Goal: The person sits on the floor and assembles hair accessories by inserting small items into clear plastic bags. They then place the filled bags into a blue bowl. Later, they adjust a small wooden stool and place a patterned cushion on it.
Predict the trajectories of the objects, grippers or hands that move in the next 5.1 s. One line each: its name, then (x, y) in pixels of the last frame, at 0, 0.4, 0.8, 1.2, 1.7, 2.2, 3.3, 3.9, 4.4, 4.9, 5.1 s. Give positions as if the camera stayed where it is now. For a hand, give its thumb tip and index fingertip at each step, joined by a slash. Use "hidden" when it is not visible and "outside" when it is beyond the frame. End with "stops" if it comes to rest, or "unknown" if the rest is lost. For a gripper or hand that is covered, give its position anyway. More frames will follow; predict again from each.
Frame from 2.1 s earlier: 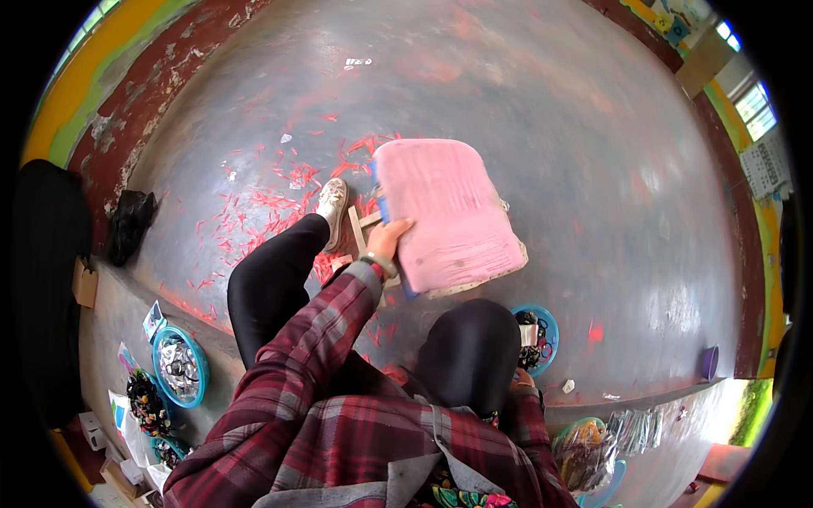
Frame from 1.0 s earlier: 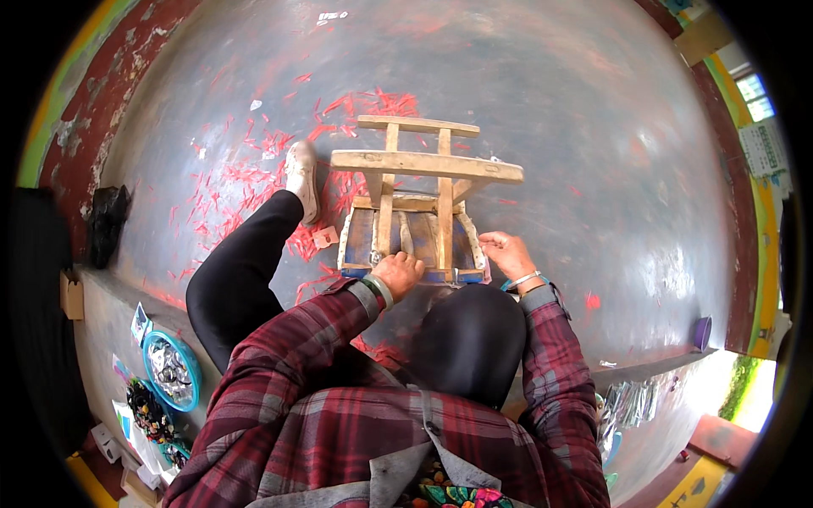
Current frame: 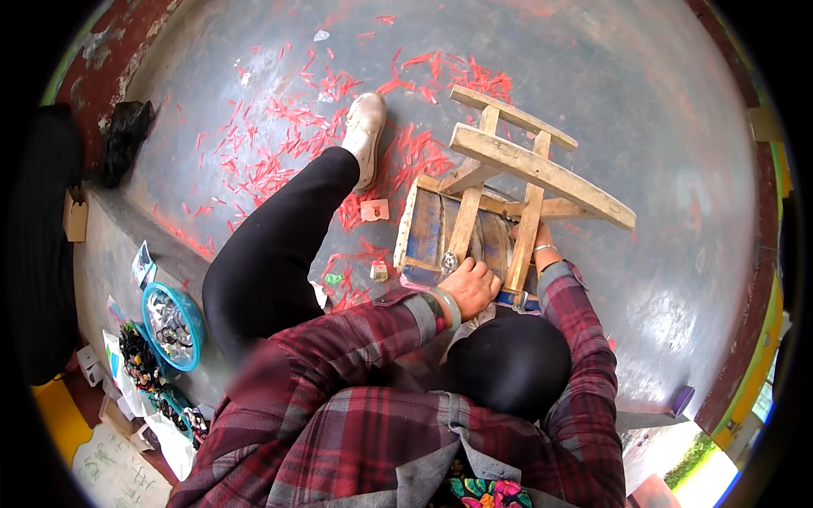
small wooden stool with blue slats: (498, 206) (498, 209) (500, 201) (501, 200) (497, 187) (503, 192) (500, 191) (501, 189) (499, 185) (495, 175) (495, 173)
pink cushion with patterned cream underside: (406, 273) (406, 273) (459, 284) (464, 276) (462, 263) (467, 272) (468, 273) (471, 272) (471, 267) (466, 252) (465, 252)
left hand: (485, 294)/(487, 284) (488, 300)/(497, 285) (437, 253)/(427, 248) (439, 239)/(438, 241) (433, 224)/(437, 216) (456, 256)/(454, 239) (464, 238)/(447, 228) (465, 223)/(454, 222) (466, 224)/(458, 224) (376, 145)/(369, 150) (404, 142)/(402, 142)
right hand: (513, 230)/(517, 229) (519, 251)/(515, 242) (512, 236)/(512, 236) (515, 223)/(516, 226) (515, 218)/(516, 219) (515, 219)/(516, 218) (514, 221)/(515, 217) (515, 220)/(516, 217) (518, 219)/(520, 219) (516, 210)/(517, 212) (516, 211)/(517, 211)

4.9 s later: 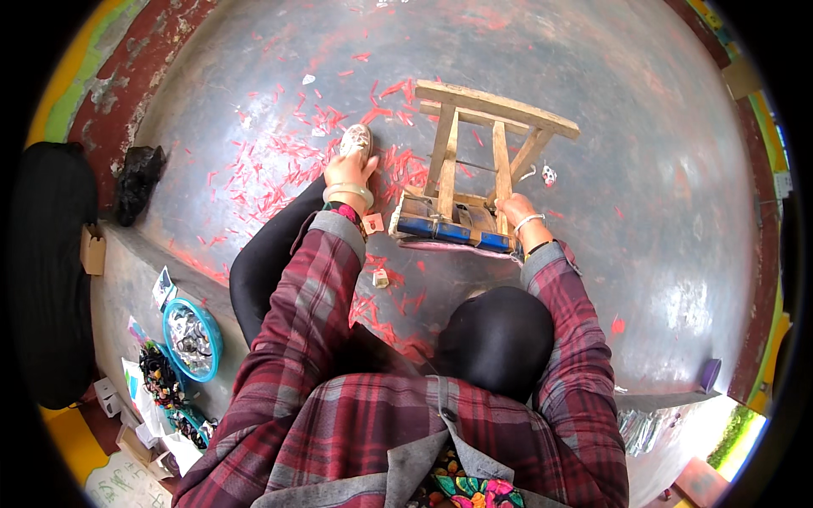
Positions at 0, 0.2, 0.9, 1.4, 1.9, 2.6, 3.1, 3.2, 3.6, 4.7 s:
left hand: (363, 159)/(358, 163) (382, 150)/(381, 151) (436, 212)/(432, 217) (439, 215)/(437, 212) (434, 213)/(434, 211) (437, 214)/(438, 209) (435, 218)/(434, 217) (435, 218)/(434, 216) (402, 213)/(401, 211) (441, 120)/(437, 102)

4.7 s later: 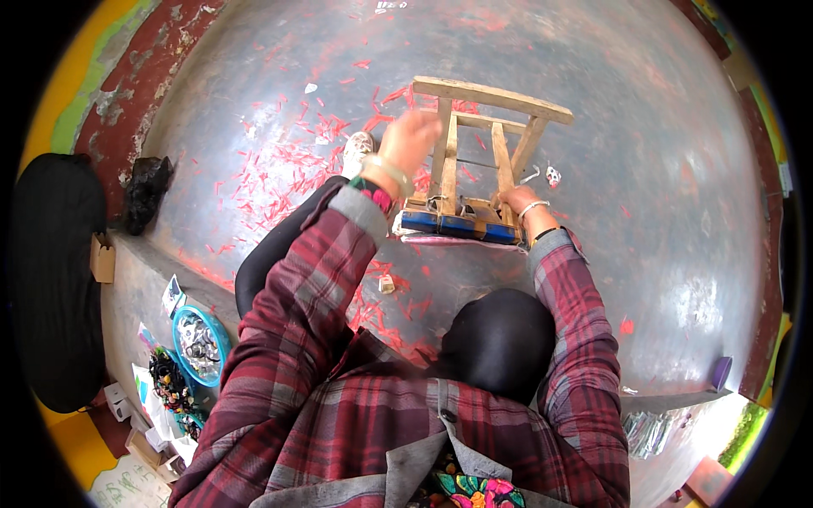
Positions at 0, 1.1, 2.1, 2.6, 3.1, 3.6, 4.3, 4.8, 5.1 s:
small wooden stool with blue slats: (475, 169) (475, 175) (473, 145) (473, 151) (470, 161) (469, 188) (476, 207) stops
pink cushion with patterned cream underside: (460, 243) (456, 252) (473, 207) (477, 214) (470, 230) (468, 264) (477, 286) stops
left hand: (437, 124)/(434, 107) (436, 239)/(439, 222) (437, 206)/(415, 186) (458, 221)/(461, 211) (452, 234)/(459, 213) (457, 246)/(464, 244) (458, 269)/(453, 283) (449, 272)/(442, 276) (446, 272)/(441, 274)
right hand: (496, 195)/(500, 199) (460, 198)/(454, 202) (466, 188)/(476, 170) (468, 195)/(473, 180) (480, 216)/(474, 200) (476, 252)/(475, 240) (476, 260)/(471, 246) (471, 256)/(472, 251) (470, 255)/(466, 249)

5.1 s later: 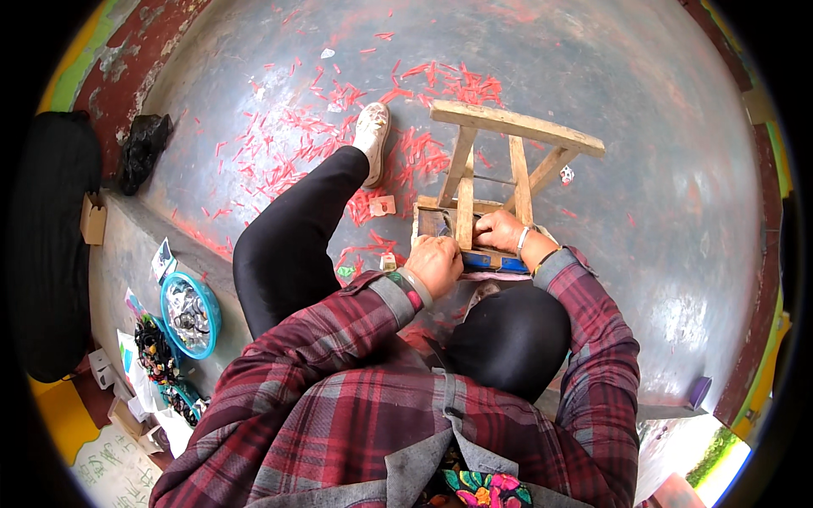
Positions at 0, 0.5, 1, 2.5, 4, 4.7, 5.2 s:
small wooden stool with blue slats: (492, 194) (492, 200) (491, 200) (494, 172) (495, 197) (499, 201) (491, 206)
pink cushion with patterned cream underside: (485, 277) (483, 286) (478, 284) (493, 269) (513, 280) (512, 282) (523, 283)
left hand: (458, 259)/(452, 259) (453, 265)/(445, 263) (454, 262)/(446, 261) (483, 241)/(495, 217) (478, 268)/(487, 252) (479, 277)/(490, 261) (475, 280)/(488, 265)
right hand: (480, 243)/(476, 237) (476, 237)/(477, 233) (471, 224)/(473, 217) (526, 169)/(515, 177) (531, 251)/(527, 253) (518, 245)/(522, 248) (502, 235)/(516, 239)

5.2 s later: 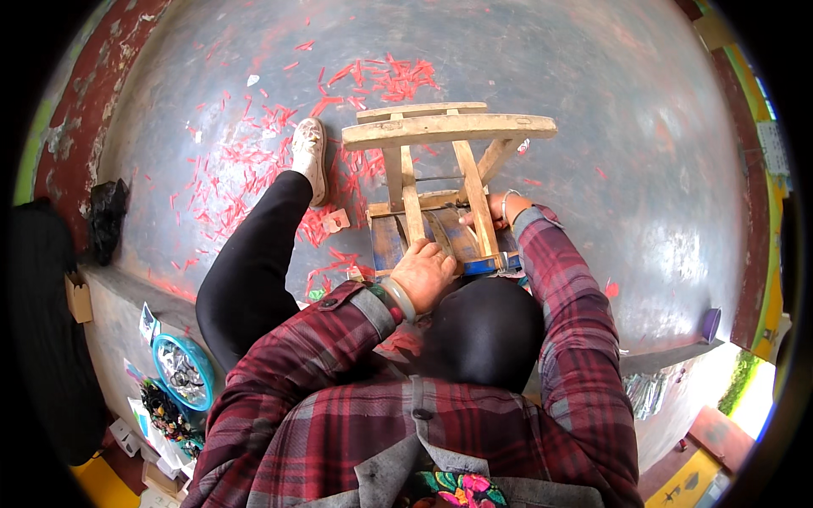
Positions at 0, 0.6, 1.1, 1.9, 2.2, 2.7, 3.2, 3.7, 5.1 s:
small wooden stool with blue slats: (441, 198) (444, 195) (441, 172) (435, 141) (431, 150) (401, 140) (411, 131) (393, 122) (398, 196)
pink cushion with patterned cream underside: (489, 273) (503, 271) (452, 272) (442, 248) (433, 250) (511, 228) (519, 210) (511, 195) (382, 114)
left hand: (439, 281)/(449, 262) (438, 275)/(447, 257) (441, 242)/(448, 220) (434, 192)/(433, 166) (423, 147)/(417, 123) (347, 104)/(341, 103) (348, 101)/(341, 75) (376, 161)/(387, 118) (343, 173)/(345, 175)
right hand: (463, 223)/(479, 224) (552, 183)/(545, 192) (500, 172)/(490, 186) (496, 259)/(510, 240) (490, 253)/(508, 247) (566, 243)/(563, 232) (553, 133)/(541, 128) (568, 125)/(552, 125) (470, 122)/(451, 124)

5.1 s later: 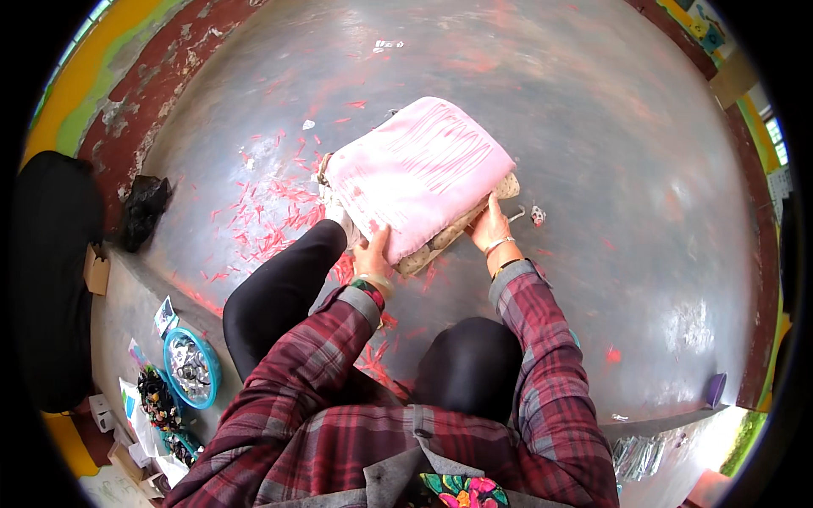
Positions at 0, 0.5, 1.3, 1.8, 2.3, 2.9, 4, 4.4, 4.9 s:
small wooden stool with blue slats: (426, 251) (467, 262) (450, 236) (435, 237) (435, 233) (428, 231) (431, 227) (434, 234) (442, 228)
pink cushion with patterned cream underside: (422, 178) (457, 190) (452, 155) (435, 156) (438, 153) (438, 154) (445, 153) (459, 150) (457, 150)
left hand: (382, 223)/(383, 226) (386, 210)/(399, 209) (397, 203)/(404, 170) (388, 206)/(391, 186) (392, 180)/(393, 172) (388, 176)/(391, 173) (393, 174)/(394, 164) (426, 191)/(443, 168) (430, 185)/(438, 158)
right hand: (494, 192)/(478, 194) (529, 195)/(500, 190) (469, 173)/(459, 165) (440, 211)/(435, 204) (433, 181)/(436, 167) (425, 180)/(424, 171) (447, 182)/(442, 184) (453, 187)/(452, 189) (474, 169)/(475, 170)

